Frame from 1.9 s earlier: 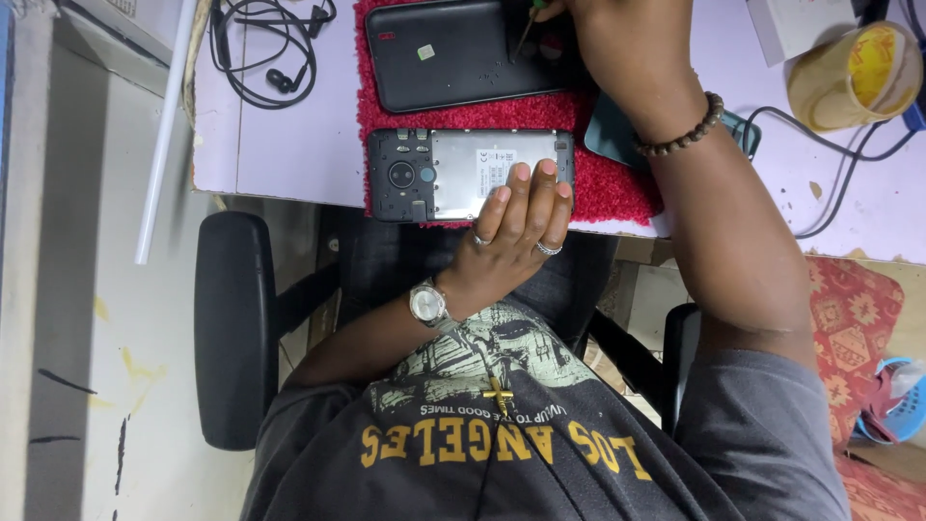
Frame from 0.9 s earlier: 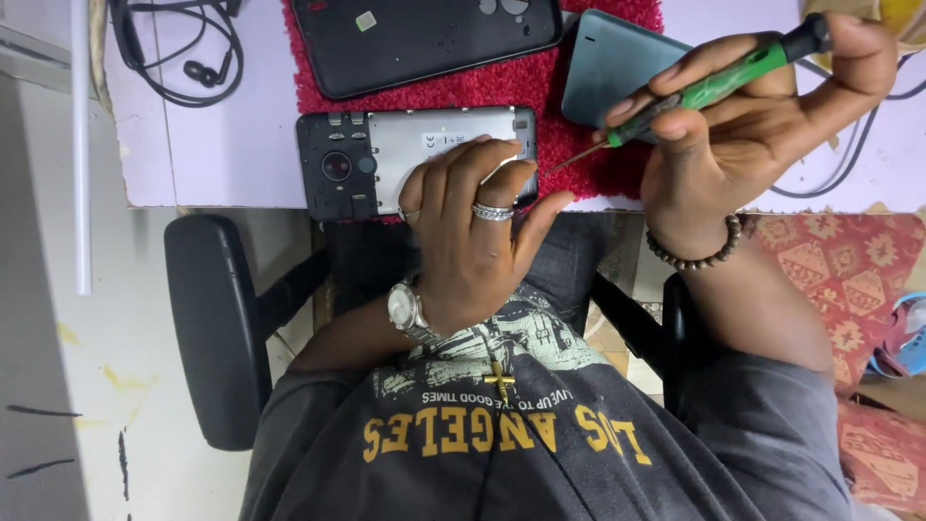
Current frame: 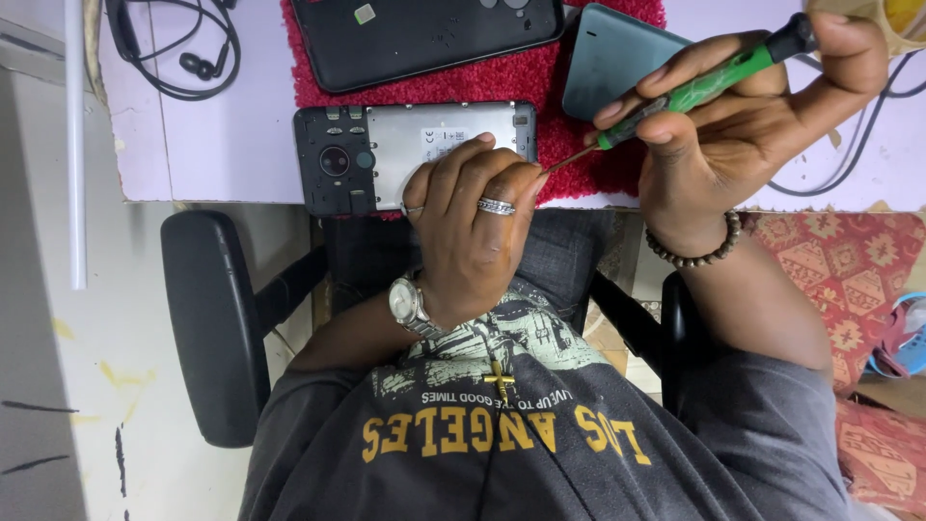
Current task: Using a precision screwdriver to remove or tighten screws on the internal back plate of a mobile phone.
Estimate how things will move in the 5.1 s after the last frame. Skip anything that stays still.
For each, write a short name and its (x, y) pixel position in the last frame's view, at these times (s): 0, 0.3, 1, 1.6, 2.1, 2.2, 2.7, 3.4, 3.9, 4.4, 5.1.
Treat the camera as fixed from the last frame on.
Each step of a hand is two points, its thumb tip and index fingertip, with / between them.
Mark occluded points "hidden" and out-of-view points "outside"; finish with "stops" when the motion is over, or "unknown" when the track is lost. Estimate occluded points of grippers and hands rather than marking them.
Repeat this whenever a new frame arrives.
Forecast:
green precision screwdriver: (694, 93) (688, 98) (677, 112) (664, 123) (615, 175) (617, 194) (606, 190) (634, 177) (604, 200) (579, 208) (651, 142)
left hand: (547, 166)/(535, 169) (566, 194)/(528, 154) (553, 182)/(533, 189) (554, 217)/(510, 171) (501, 164)/(506, 166) (499, 166)/(508, 167) (503, 163)/(513, 161) (504, 169)/(510, 165) (507, 169)/(510, 164) stops
right hand: (652, 107)/(813, 41) (643, 114)/(802, 53) (627, 130)/(783, 64) (605, 145)/(761, 74) (596, 231)/(632, 143) (587, 231)/(584, 163) (559, 231)/(596, 169) (574, 220)/(586, 175) (576, 215)/(604, 166) (555, 241)/(599, 219) (636, 160)/(611, 114)

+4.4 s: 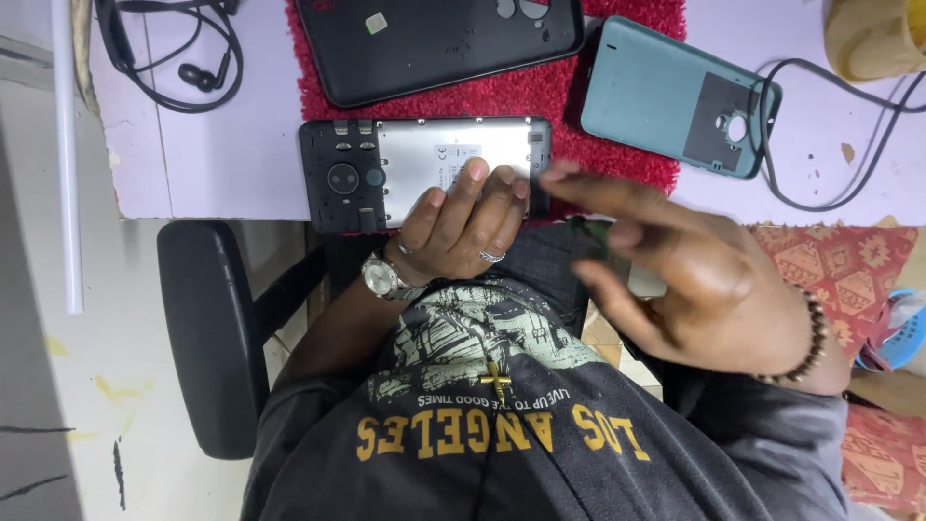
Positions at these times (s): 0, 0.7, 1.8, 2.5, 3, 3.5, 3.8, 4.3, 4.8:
green precision screwdriver: (600, 236) (670, 163) hidden hidden (631, 40) (644, 44) (641, 47) (648, 44) (638, 45)
left hand: (522, 187)/(523, 182) (523, 186)/(525, 184) (518, 168)/(527, 186) (518, 171)/(528, 188) (517, 185)/(521, 189) stops
right hand: (573, 267)/(624, 251) (654, 181)/(630, 133) unknown

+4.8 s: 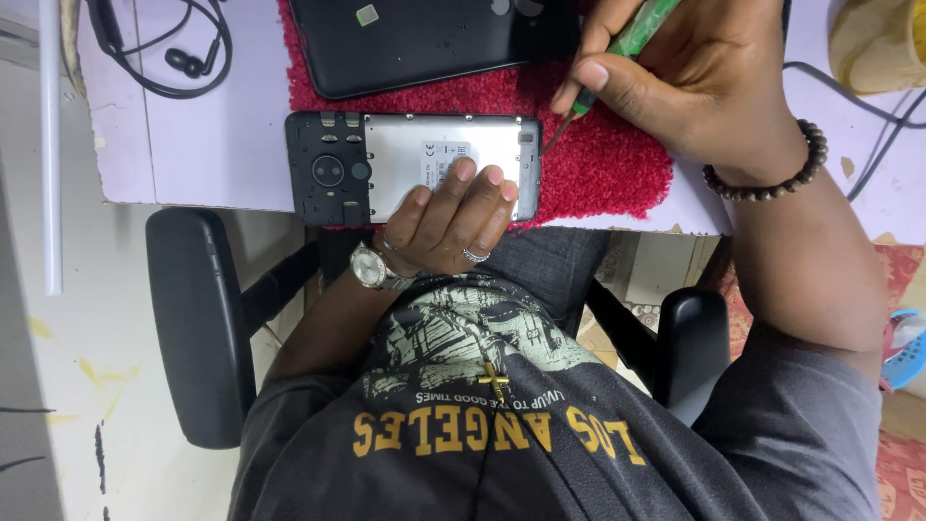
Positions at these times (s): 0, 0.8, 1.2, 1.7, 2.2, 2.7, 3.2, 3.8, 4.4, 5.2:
green precision screwdriver: (625, 43) (629, 42) (659, 43) (636, 56) (651, 58) (650, 61) (657, 64) (647, 63) (608, 159) (632, 135)
left hand: (508, 188)/(508, 189) (508, 188)/(506, 189) (507, 185)/(511, 189) (567, 217)/(510, 167) (554, 172)/(521, 174) (554, 168)/(523, 175) (569, 209)/(514, 164) (565, 239)/(513, 176) (526, 225)/(517, 179) (545, 236)/(519, 181)
right hand: (575, 64)/(583, 67) (571, 72)/(595, 38) (603, 68)/outside (589, 73)/(638, 9) (599, 83)/(638, 43) (598, 88)/outside (599, 90)/outside (580, 95)/outside (563, 175)/(585, 120) (554, 175)/(629, 93)

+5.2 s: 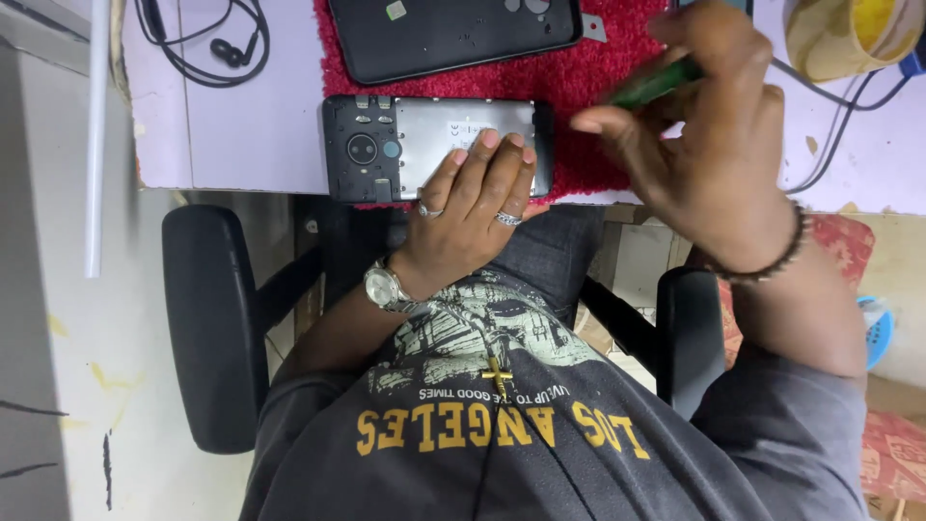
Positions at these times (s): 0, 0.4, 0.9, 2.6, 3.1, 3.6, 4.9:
green precision screwdriver: (648, 87) (623, 109) (637, 92) hidden hidden outside hidden
left hand: (556, 207)/(534, 153) (546, 191)/(531, 151) (527, 166)/(531, 153) (543, 185)/(534, 151) (529, 172)/(536, 150) (555, 202)/(537, 151) (527, 167)/(535, 151)
right hand: (577, 132)/(646, 48) (570, 136)/(628, 72) (601, 114)/(644, 61) unknown

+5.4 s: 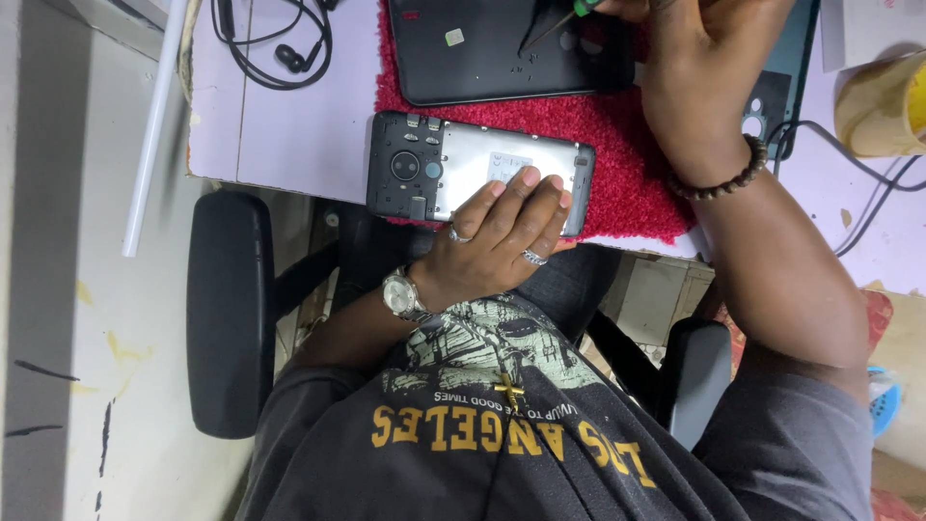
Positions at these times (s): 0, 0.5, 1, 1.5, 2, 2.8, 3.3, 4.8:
green precision screwdriver: (582, 7) (570, 53) (554, 112) (538, 109) (562, 126) (507, 198) (468, 181) hidden
phone with exposed back plate: (480, 174) (539, 190) (530, 194) (531, 192) (534, 192) (545, 188) (543, 179) (534, 185)
left hand: (567, 228)/(571, 197) (620, 263)/(622, 237) (602, 269)/(598, 225) (602, 271)/(596, 226) (605, 269)/(602, 227) (571, 283)/(580, 265) (583, 253)/(594, 247) (580, 240)/(590, 214)

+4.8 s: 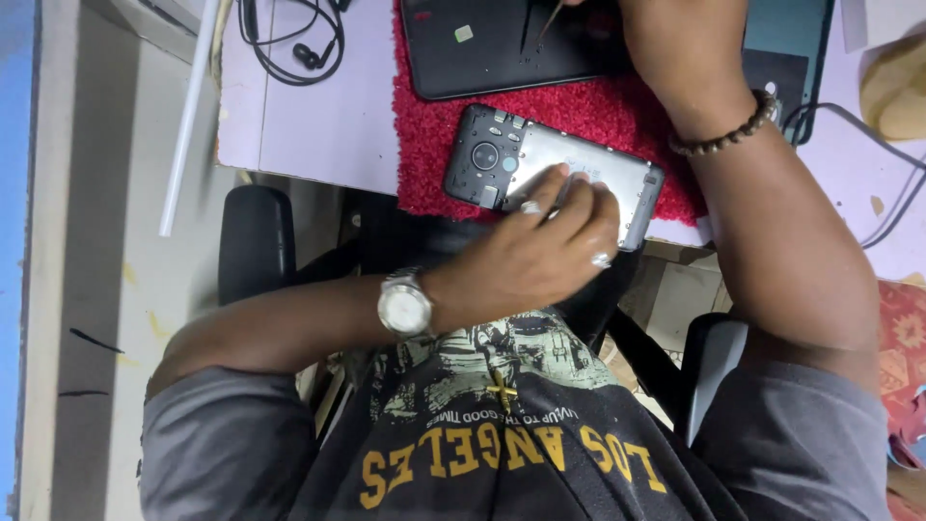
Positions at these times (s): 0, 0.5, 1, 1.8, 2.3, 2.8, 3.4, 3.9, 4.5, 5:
green precision screwdriver: hidden hidden hidden (523, 24) (518, 20) (530, 20) (501, 71) (478, 113) (472, 112) (486, 102)
left hand: (599, 230)/(609, 203) (565, 213)/(574, 202) (569, 221)/(574, 203) (551, 231)/(568, 202) (554, 229)/(566, 201) (555, 229)/(570, 202) (543, 235)/(564, 207) (546, 237)/(566, 209) (543, 238)/(566, 211) (539, 232)/(562, 212)

